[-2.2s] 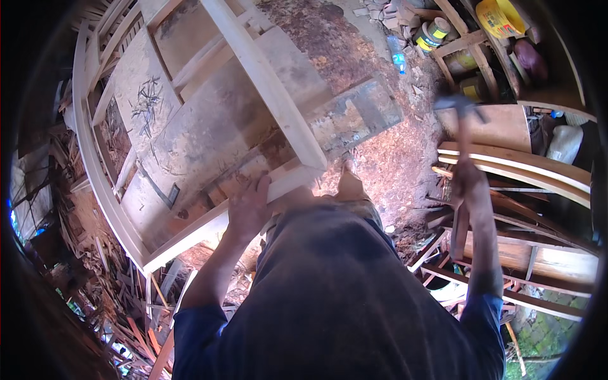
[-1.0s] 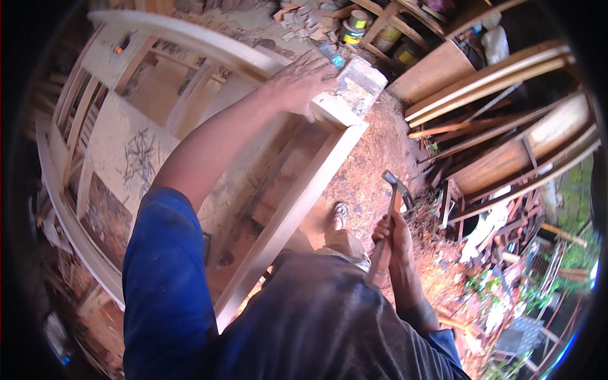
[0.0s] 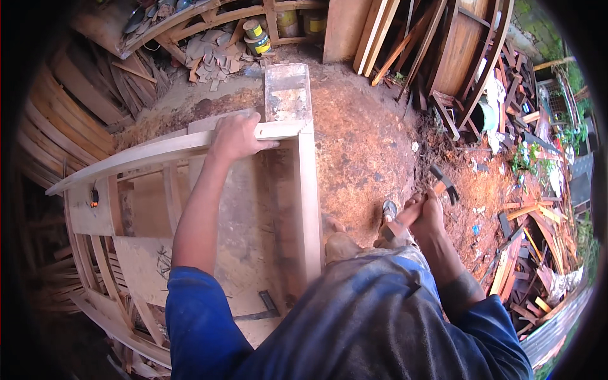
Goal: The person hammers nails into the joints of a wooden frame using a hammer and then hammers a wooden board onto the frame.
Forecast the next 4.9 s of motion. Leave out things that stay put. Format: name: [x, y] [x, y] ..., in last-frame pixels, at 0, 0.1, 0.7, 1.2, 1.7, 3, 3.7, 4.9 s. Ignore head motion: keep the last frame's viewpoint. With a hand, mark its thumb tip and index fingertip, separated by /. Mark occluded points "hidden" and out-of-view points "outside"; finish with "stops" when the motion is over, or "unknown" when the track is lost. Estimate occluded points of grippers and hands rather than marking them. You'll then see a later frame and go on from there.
claw hammer with wooden handle: [427, 196] [379, 191] [378, 170] [415, 179] [421, 183] [439, 202] [377, 172] [361, 176]
pale wooden frame: [308, 190] [309, 193] [299, 197] [295, 196] [294, 193] [298, 190] [292, 193] [282, 196]
left hand: [274, 145]/[252, 128] [277, 144]/[256, 127] [265, 147]/[246, 128] [260, 148]/[241, 130] [260, 148]/[241, 130] [263, 144]/[245, 125] [255, 146]/[242, 124] [253, 142]/[233, 130]
right hand: [428, 185]/[419, 190] [378, 183]/[371, 194] [377, 164]/[373, 178] [419, 168]/[411, 177] [421, 172]/[410, 177] [440, 183]/[431, 189] [374, 167]/[369, 179] [360, 180]/[357, 190]

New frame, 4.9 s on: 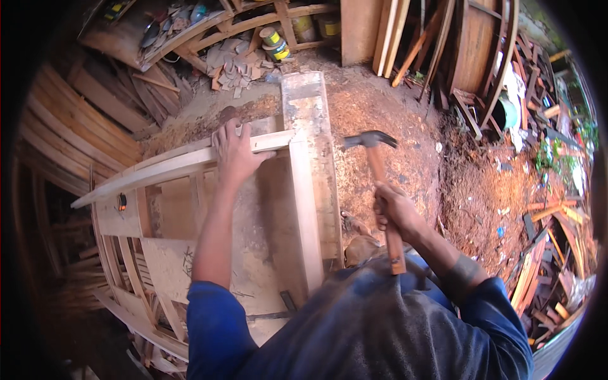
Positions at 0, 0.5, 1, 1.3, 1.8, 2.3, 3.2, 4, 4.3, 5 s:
claw hammer with wooden handle: [380, 180] [448, 177] [381, 127] [334, 77] [343, 119] [343, 114] [345, 190] [415, 193] [462, 212] [455, 266]
pale wooden frame: [303, 199] [306, 200] [298, 231] [308, 276] [315, 283] [314, 256] [293, 207] [295, 194] [283, 207] [283, 207]
left hand: [275, 148]/[256, 137] [286, 154]/[285, 158] [282, 166]/[276, 170] [286, 184]/[282, 190] [287, 178]/[283, 183] [286, 179]/[284, 176] [268, 161]/[245, 145] [271, 153]/[249, 146] [287, 147]/[277, 158] [306, 372]/[307, 370]
right hand: [379, 185]/[376, 194] [446, 172]/[446, 183] [390, 127]/[392, 139] [337, 86]/[342, 98] [348, 121]/[354, 129] [346, 117]/[358, 122] [341, 198]/[334, 203] [414, 191]/[412, 204] [460, 206]/[459, 216] [472, 261]/[472, 266]

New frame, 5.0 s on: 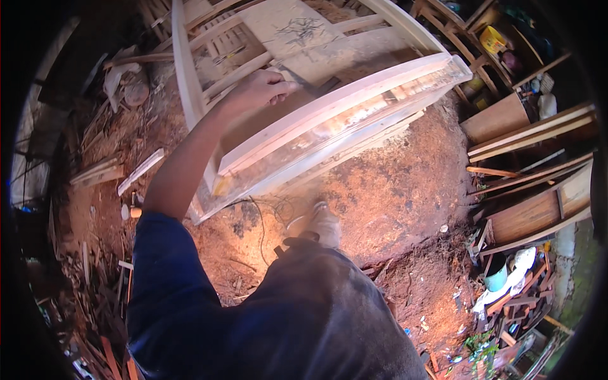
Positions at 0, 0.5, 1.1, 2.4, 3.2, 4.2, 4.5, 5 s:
claw hammer with wooden handle: [402, 260] [362, 288] [275, 303] [198, 270] [213, 265] [230, 249] [225, 248] [228, 237]
pale wooden frame: [323, 106] [323, 106] [323, 106] [288, 127] [280, 132] [280, 129] [289, 136] [285, 135]
left hand: [294, 86]/[284, 98] [174, 172]/[177, 178] [180, 165]/[181, 162] [209, 149]/[217, 166] [214, 152]/[222, 171] [269, 137]/[287, 109] [283, 155]/[300, 121] [276, 150]/[296, 119]
right hand: [398, 293]/[395, 296] [365, 284]/[362, 287] [271, 297]/[270, 300] [196, 265]/[192, 267] [208, 260]/[206, 263] [219, 246]/[216, 248] [214, 244]/[213, 247] [215, 234]/[215, 237]

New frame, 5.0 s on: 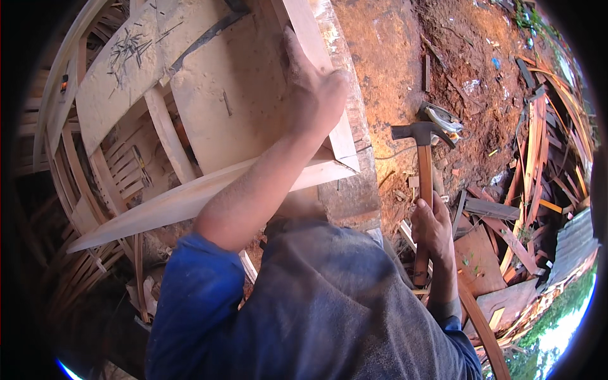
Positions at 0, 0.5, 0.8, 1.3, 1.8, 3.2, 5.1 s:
claw hammer with wooden handle: [426, 182] [451, 178] [431, 189] [416, 206] [450, 184] [425, 185] [332, 257]
pale wooden frame: [313, 52] [324, 80] [320, 64] [323, 54] [317, 52] [306, 46] [330, 139]
left hand: [333, 73]/[284, 33] [341, 57]/[284, 28] [337, 59]/[280, 32] [339, 62]/[286, 29] [334, 70]/[285, 33] [334, 71]/[290, 26] [348, 174]/[338, 156]
right hand: [419, 200]/[418, 202] [459, 189]/[443, 200] [427, 221]/[437, 216] [412, 231]/[421, 217] [454, 204]/[441, 212] [431, 203]/[426, 216] [327, 259]/[320, 247]

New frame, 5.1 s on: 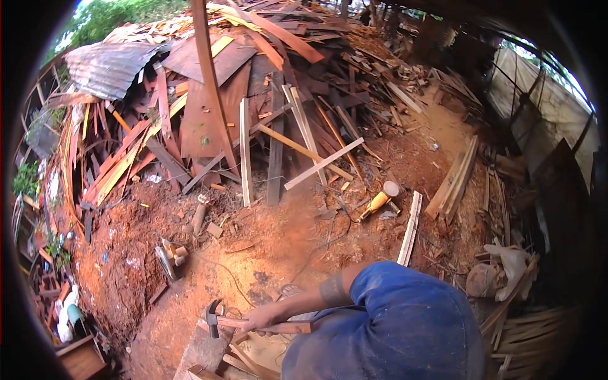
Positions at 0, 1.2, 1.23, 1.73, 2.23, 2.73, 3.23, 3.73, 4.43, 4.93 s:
claw hammer with wooden handle: [242, 324] [242, 371] [242, 374] [275, 332] [278, 340] [235, 352] [154, 320] [134, 298] [185, 339] [180, 341]
pale wooden frame: [201, 372] outside outside outside outside outside outside outside outside outside
left hand: [205, 352]/[209, 356] outside outside outside outside outside outside outside outside outside
right hand: [241, 332]/[247, 333] [238, 373]/[246, 379] [238, 376]/outside [263, 327]/[267, 338] [264, 333]/[266, 342] [235, 353]/[247, 358] [150, 314]/[160, 310] [136, 297]/[144, 294] [154, 317]/[162, 315] [183, 341]/[192, 334]

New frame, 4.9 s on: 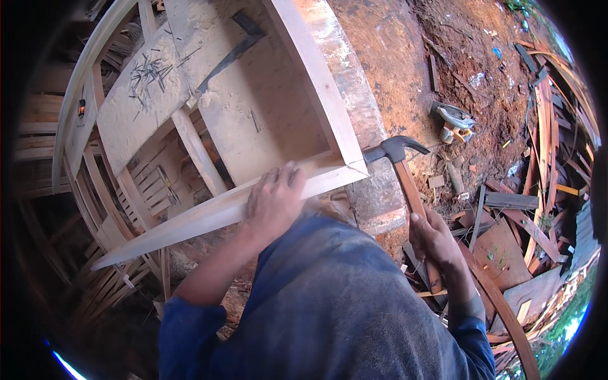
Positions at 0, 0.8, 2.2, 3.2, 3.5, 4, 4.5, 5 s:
claw hammer with wooden handle: [411, 195] [413, 208] [327, 263] [321, 312] [321, 243] [339, 285] [338, 324] [343, 315]
pale wooden frame: [315, 76] [315, 67] [297, 16] [292, 13] [290, 10] [298, 12] [297, 9] [295, 6]
left hand: [298, 188]/[296, 177] [304, 188]/[299, 171] [333, 102]/[341, 66] [333, 100]/[336, 60] [333, 93]/[335, 56] [334, 96]/[337, 58] [330, 92]/[333, 55] [328, 88]/[331, 52]
right hand: [409, 216]/[405, 224] [414, 219]/[411, 230] [331, 267]/[316, 259] [337, 306]/[327, 299] [333, 245]/[317, 242] [348, 283]/[336, 277] [356, 321]/[348, 313] [356, 306]/[351, 298]

